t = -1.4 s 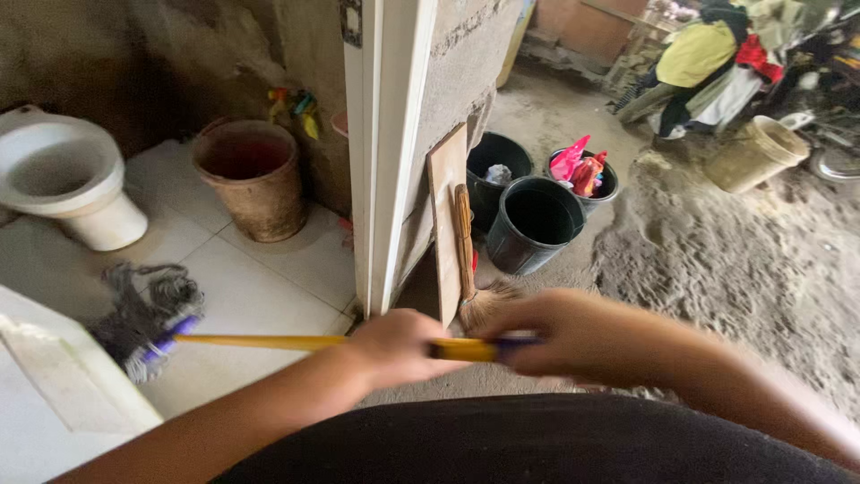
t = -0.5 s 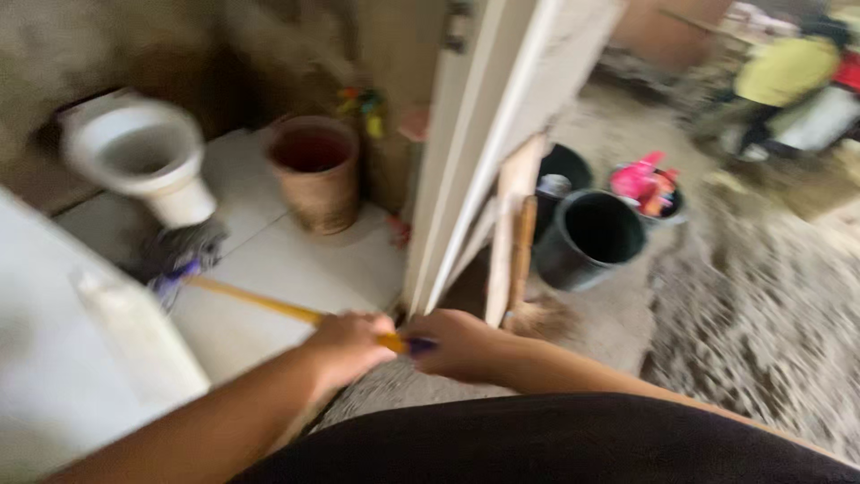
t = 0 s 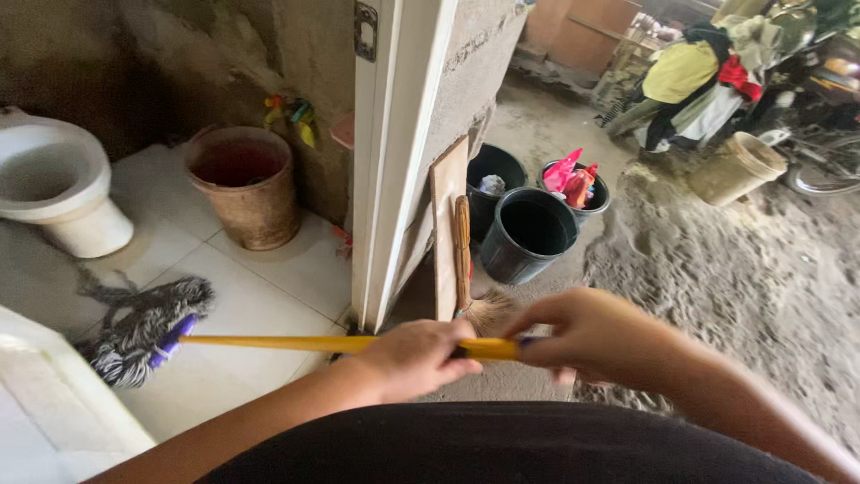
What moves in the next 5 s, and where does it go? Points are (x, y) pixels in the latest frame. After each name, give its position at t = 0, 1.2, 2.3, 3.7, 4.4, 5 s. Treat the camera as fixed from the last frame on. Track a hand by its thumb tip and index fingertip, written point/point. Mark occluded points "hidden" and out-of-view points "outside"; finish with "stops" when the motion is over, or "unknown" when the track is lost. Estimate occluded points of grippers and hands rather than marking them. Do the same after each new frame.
string mop with yellow handle and purple head: (262, 343) (457, 389) (382, 405) (364, 406) (349, 401) (323, 392)
left hand: (477, 373)/(464, 358) (579, 372)/(564, 365) (530, 376)/(515, 358) (544, 381)/(524, 378) (513, 406)/(487, 393) (462, 380)/(445, 356)
right hand: (517, 359)/(506, 349) (671, 351)/(655, 346) (630, 357)/(617, 357) (622, 367)/(611, 369) (585, 420)/(551, 405) (517, 388)/(506, 375)

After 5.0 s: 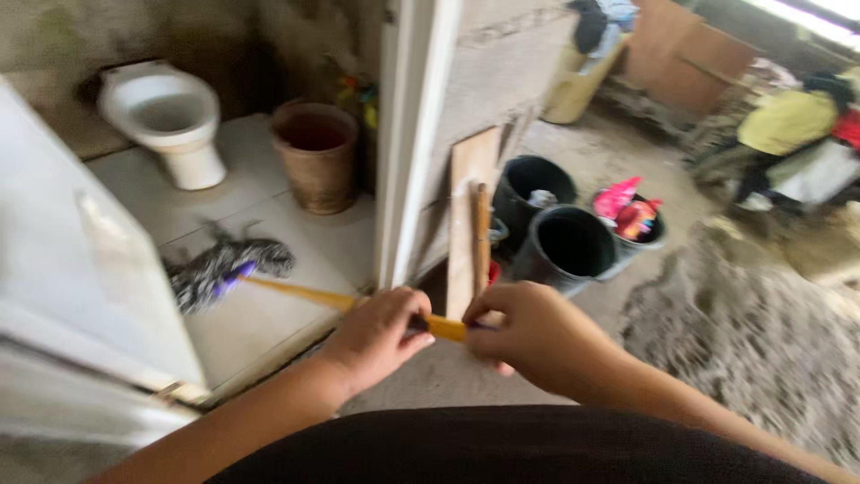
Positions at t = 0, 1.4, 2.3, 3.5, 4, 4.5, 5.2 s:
string mop with yellow handle and purple head: (302, 293) (301, 303) (338, 307) (413, 394) (294, 303) (192, 216) (173, 154)
left hand: (434, 336)/(425, 309) (438, 334)/(439, 305) (444, 376)/(441, 352) (530, 406)/(507, 410) (421, 328)/(397, 327) (315, 244)/(300, 246) (224, 270)/(213, 265)
right hand: (466, 338)/(465, 330) (455, 347)/(457, 338) (548, 415)/(513, 376) (682, 459)/(647, 430) (479, 329)/(479, 327) (328, 223)/(330, 225) (228, 150)/(233, 158)

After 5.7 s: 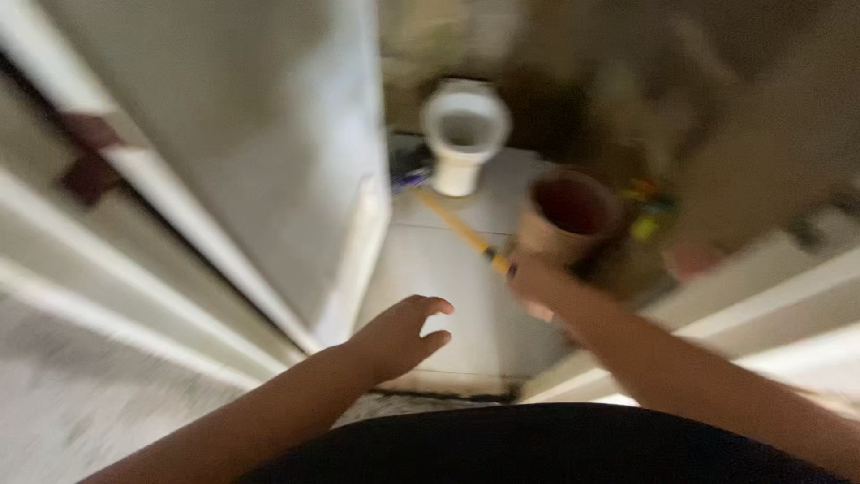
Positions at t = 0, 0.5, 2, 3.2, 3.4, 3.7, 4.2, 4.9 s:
string mop with yellow handle and purple head: (453, 222) (461, 277) (420, 303) (527, 449) outside (536, 475) outside (513, 470)
left hand: (446, 339)/(448, 313) (506, 392)/(519, 344) (472, 388)/(490, 335) outside outside outside outside outside
right hand: (514, 278)/(514, 279) (576, 412)/(567, 387) (517, 458)/(509, 420) outside outside outside outside outside

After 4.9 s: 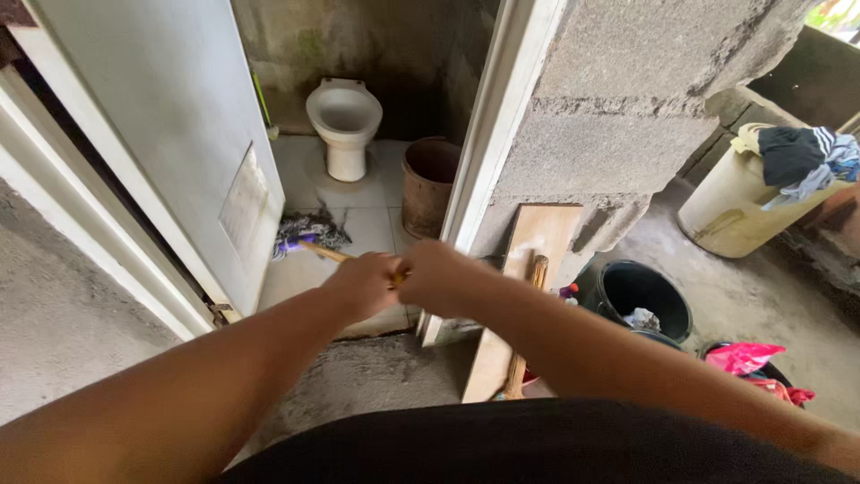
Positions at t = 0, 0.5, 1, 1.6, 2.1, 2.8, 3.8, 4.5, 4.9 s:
string mop with yellow handle and purple head: (329, 254) (335, 288) (312, 256) (257, 285) (264, 262) (249, 233) (287, 186) (282, 257) (313, 264)
left hand: (402, 291)/(400, 288) (447, 337)/(441, 328) (387, 309)/(379, 301) (387, 305)/(379, 308) (336, 313)/(328, 311) (348, 274)/(332, 274) (276, 252)/(282, 230) (333, 323)/(350, 272) (385, 329)/(378, 286)
right hand: (405, 296)/(405, 302) (465, 359)/(473, 360) (372, 294)/(370, 291) (353, 278)/(331, 280) (313, 297)/(300, 312) (315, 253)/(325, 260) (321, 224)/(326, 224) (391, 287)/(387, 299) (347, 300)/(344, 311)

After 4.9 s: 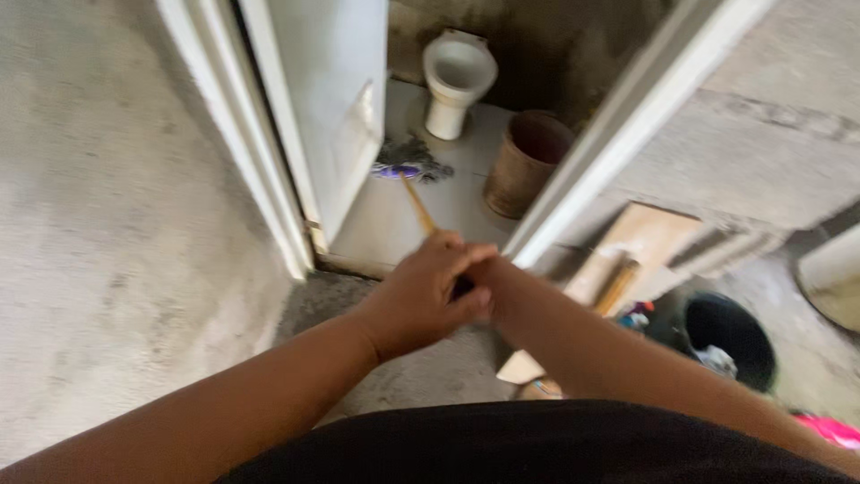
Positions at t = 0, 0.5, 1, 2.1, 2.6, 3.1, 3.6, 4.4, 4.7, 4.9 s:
string mop with yellow handle and purple head: (421, 211) (467, 266) (451, 268) (398, 157) (399, 189) (409, 173) (441, 271) (471, 265) (480, 279) (448, 245)
left hand: (487, 292)/(484, 248) (526, 334)/(529, 311) (527, 321)/(511, 306) (356, 233)/(365, 221) (470, 311)/(508, 287) (435, 262)/(456, 223) (550, 414)/(558, 394) (576, 372)/(565, 353) (589, 389)/(575, 373) (505, 330)/(507, 319)
right hand: (438, 255)/(433, 266) (555, 337)/(561, 345) (471, 303)/(471, 323) (429, 192)/(432, 192) (497, 320)/(501, 307) (439, 235)/(432, 250) (649, 482)/(609, 425) (669, 427)/(641, 383) (690, 410)/(674, 407) (538, 360)/(536, 346)

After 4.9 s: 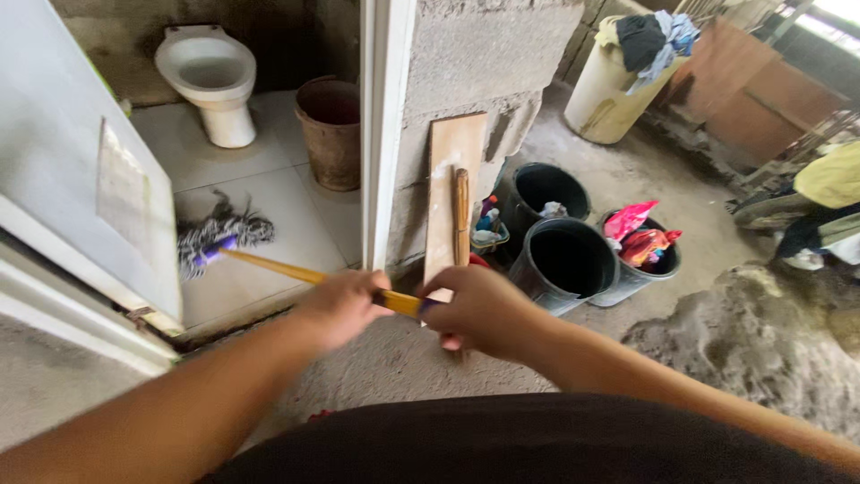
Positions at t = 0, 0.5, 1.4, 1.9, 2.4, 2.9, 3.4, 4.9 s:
string mop with yellow handle and purple head: (282, 268) (328, 284) (195, 167) (205, 146) (163, 131) (181, 141) (198, 139) (255, 236)
left hand: (392, 309)/(387, 298) (485, 321)/(467, 320) (289, 219)/(283, 213) (328, 209)/(316, 199) (226, 189)/(217, 148) (287, 212)/(297, 177) (306, 196)/(291, 195) (352, 313)/(345, 301)
right hand: (425, 328)/(420, 313) (552, 319)/(542, 314) (288, 212)/(283, 210) (327, 191)/(329, 194) (249, 170)/(248, 167) (303, 197)/(297, 194) (290, 175)/(298, 179) (369, 323)/(359, 299)

